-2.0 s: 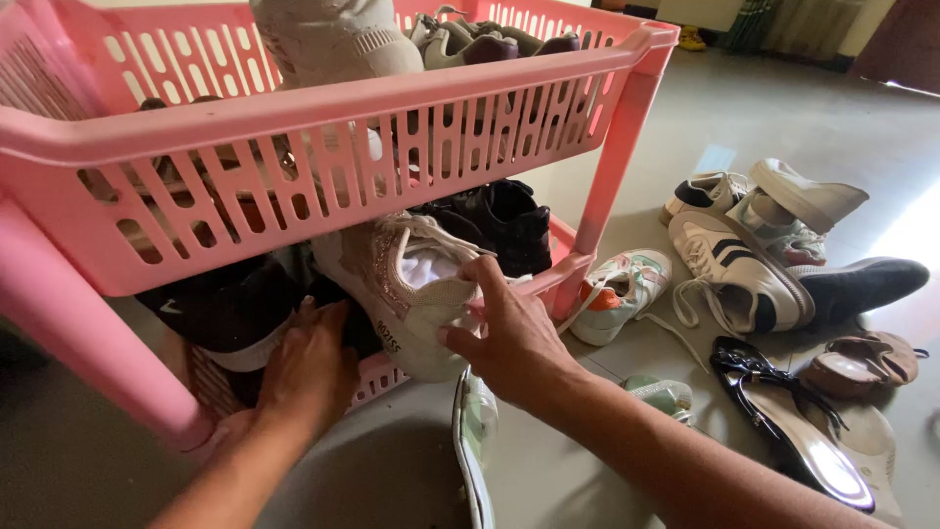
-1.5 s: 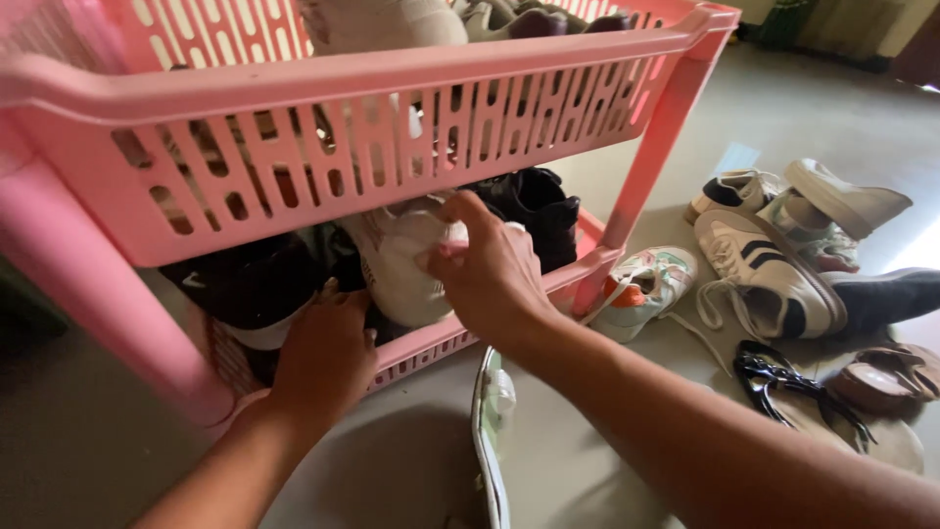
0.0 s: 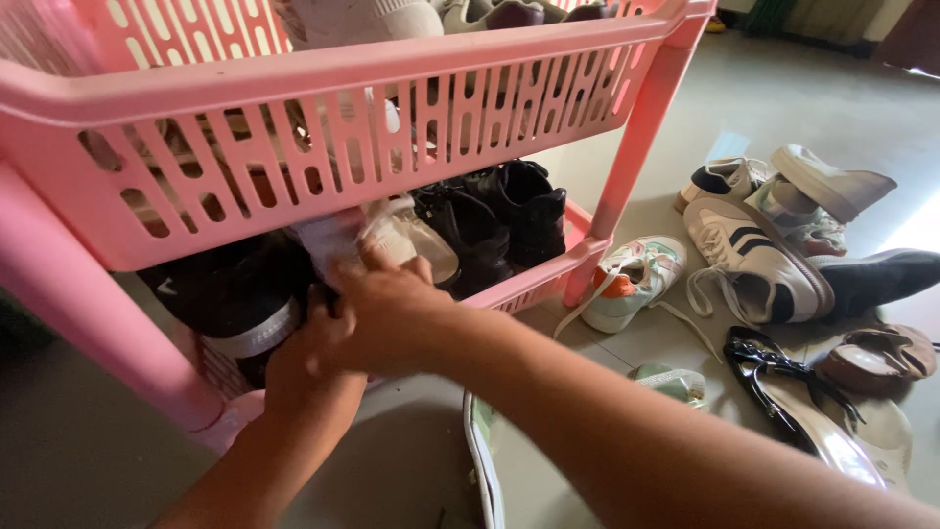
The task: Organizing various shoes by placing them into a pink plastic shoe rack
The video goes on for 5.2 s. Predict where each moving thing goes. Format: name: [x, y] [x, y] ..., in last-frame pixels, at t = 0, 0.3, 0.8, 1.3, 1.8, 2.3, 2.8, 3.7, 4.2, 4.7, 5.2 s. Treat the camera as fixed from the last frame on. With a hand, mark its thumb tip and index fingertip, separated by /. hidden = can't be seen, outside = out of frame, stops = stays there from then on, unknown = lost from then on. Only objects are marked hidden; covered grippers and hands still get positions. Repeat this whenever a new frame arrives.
green heeled sandal with clear straps: [671, 389] [671, 389] [671, 389] [671, 389] [671, 389] [671, 389] [682, 441] [645, 382] [662, 350] stops
left hand: [366, 335]/[354, 303] [358, 336]/[350, 306] [342, 328]/[342, 321] [339, 331]/[341, 321] [343, 332]/[342, 326] [356, 352]/[346, 307] [438, 385]/[390, 308] [599, 310]/[601, 304] [628, 272]/[616, 281] [592, 264]/[620, 294] [586, 256]/[627, 287]
right hand: [309, 370]/[349, 250] [332, 382]/[358, 331] [464, 390]/[450, 301] [485, 377]/[453, 312] [492, 384]/[459, 307] [508, 395]/[466, 317] outside/[656, 424] [678, 287]/[712, 251] [737, 190]/[728, 187] [726, 156]/[726, 154] [739, 162]/[737, 156]

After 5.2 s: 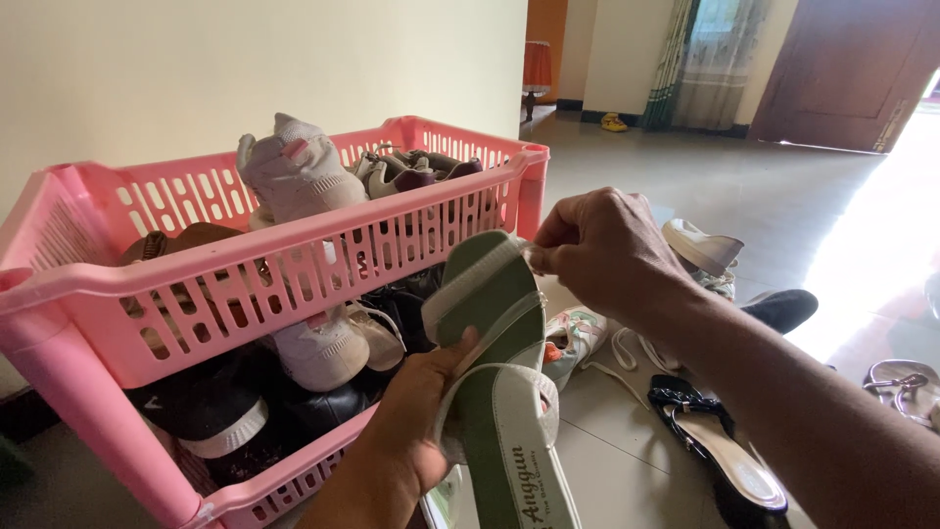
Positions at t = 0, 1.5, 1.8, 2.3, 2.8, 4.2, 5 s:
left hand: [470, 328]/[506, 347] [476, 331]/[514, 343] [474, 320]/[495, 328] [483, 318]/[489, 326] [473, 319]/[496, 321] [447, 306]/[484, 314] [428, 273]/[468, 276]
right hand: [541, 258]/[543, 254] [529, 278]/[526, 287] [541, 267]/[524, 272] [526, 251]/[539, 280] [533, 254]/[531, 256] [494, 275]/[500, 301] [513, 255]/[493, 294]

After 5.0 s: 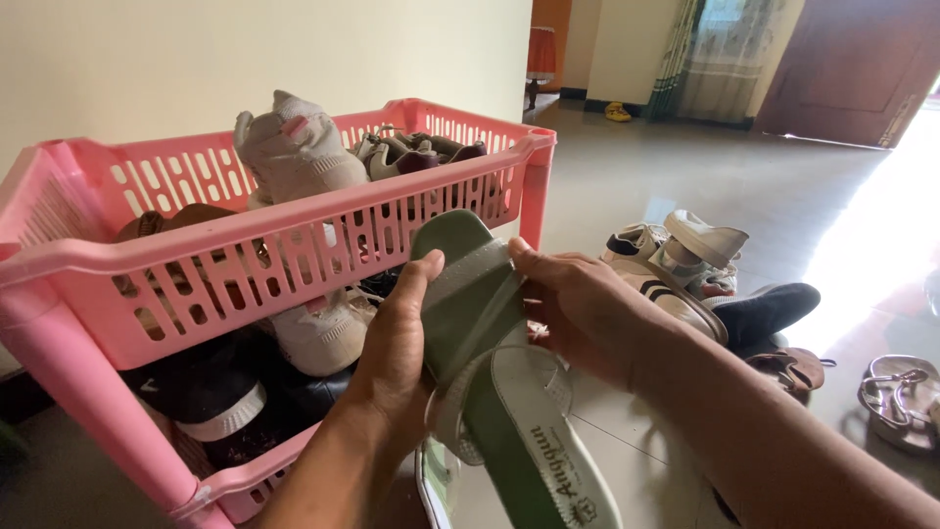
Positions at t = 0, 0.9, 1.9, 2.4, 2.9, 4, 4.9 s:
green heeled sandal with clear straps: [502, 367] [475, 362] [474, 369] [434, 342] [435, 330] [380, 306] [378, 293]
left hand: [432, 255]/[472, 261] [414, 266]/[416, 278] [458, 352]/[454, 348] [409, 332]/[407, 329] [418, 333]/[418, 331] [387, 292]/[383, 287] [383, 330]/[385, 309]
right hand: [519, 240]/[498, 279] [479, 290]/[482, 341] [511, 312]/[510, 338] [475, 348]/[478, 379] [476, 346]/[472, 359] [401, 305]/[385, 284] [394, 391]/[381, 367]

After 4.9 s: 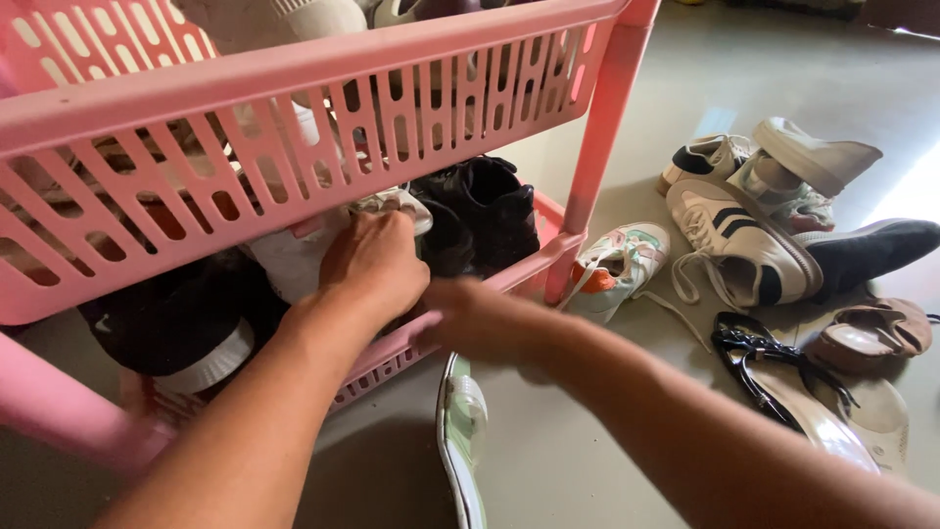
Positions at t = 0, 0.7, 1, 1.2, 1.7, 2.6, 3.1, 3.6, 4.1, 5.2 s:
green heeled sandal with clear straps: [461, 444] [461, 444] [461, 444] [461, 444] [462, 445] [495, 457] [540, 331] [558, 295] [639, 248] [566, 254]
left hand: [404, 261]/[405, 234] [407, 274]/[401, 207] [427, 324]/[421, 254] [439, 409]/[449, 333] [457, 483]/[419, 382] [467, 468]/[443, 410] [495, 282]/[499, 284] [487, 229]/[493, 240] [569, 211]/[569, 168] [505, 215]/[536, 206]
right hand: [418, 340]/[402, 308] [452, 405]/[432, 330] [458, 402]/[429, 352] [466, 398]/[437, 367] [462, 385]/[435, 320] [471, 387]/[457, 354] [602, 265]/[580, 271] [599, 285]/[573, 289] [657, 174]/[624, 205] [662, 121]/[654, 131]

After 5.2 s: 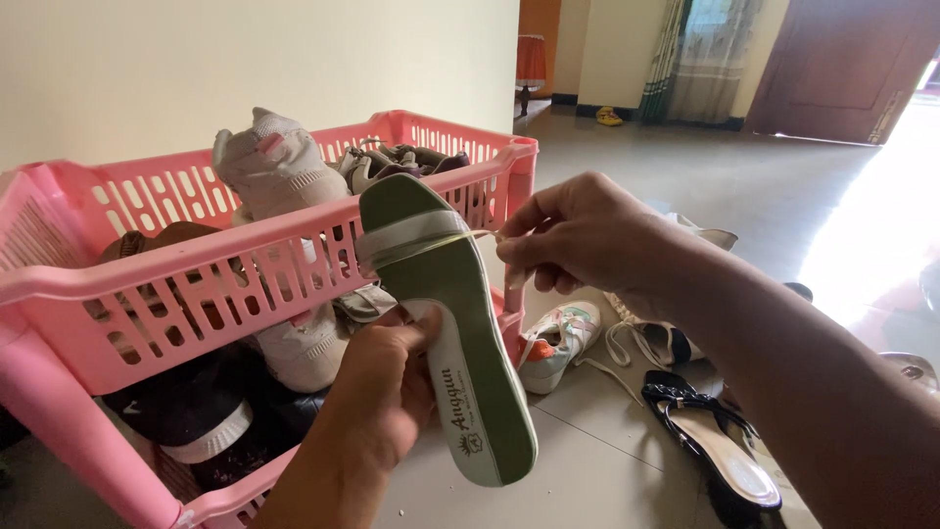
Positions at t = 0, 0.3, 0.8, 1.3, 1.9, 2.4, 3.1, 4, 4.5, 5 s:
green heeled sandal with clear straps: [448, 326] [456, 325] [456, 319] [453, 317] [439, 321] [460, 287] [441, 311] [444, 296] [453, 311] [446, 289]
left hand: [431, 305]/[454, 297] [434, 294]/[481, 294] [435, 298]/[453, 293] [430, 296]/[445, 294] [421, 302]/[441, 299] [431, 289]/[431, 220] [415, 231]/[468, 254] [408, 227]/[462, 245] [464, 270]/[473, 270] [471, 265]/[474, 267]
right hand: [505, 249]/[510, 251] [500, 258]/[499, 251] [502, 254]/[507, 248] [500, 256]/[508, 248] [497, 274]/[501, 262] [527, 249]/[528, 247] [483, 238]/[488, 229] [479, 258]/[486, 247] [507, 277]/[518, 285] [501, 262]/[519, 284]

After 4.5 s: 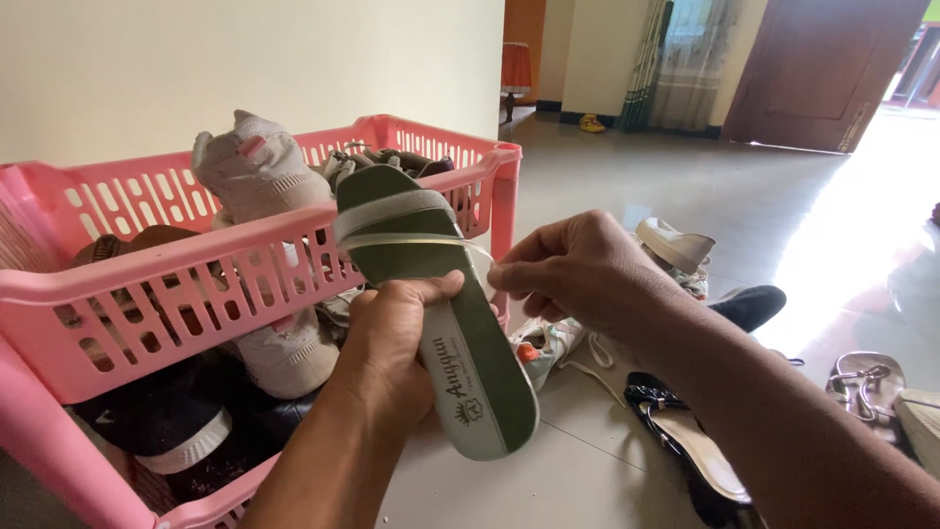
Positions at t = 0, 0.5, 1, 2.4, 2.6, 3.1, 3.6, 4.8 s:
green heeled sandal with clear straps: [441, 310] [434, 288] [425, 278] [429, 278] [428, 277] [432, 270] [427, 273] [451, 310]
left hand: [451, 270]/[460, 270] [459, 264]/[461, 267] [448, 256]/[447, 254] [457, 260]/[434, 238] [456, 256]/[431, 233] [460, 251]/[450, 239] [435, 244]/[431, 232] [456, 276]/[456, 278]
right hand: [495, 277]/[505, 285] [488, 261]/[506, 283] [483, 257]/[497, 272] [479, 257]/[519, 271] [489, 255]/[517, 280] [488, 253]/[503, 269] [474, 269]/[472, 296] [493, 293]/[483, 328]

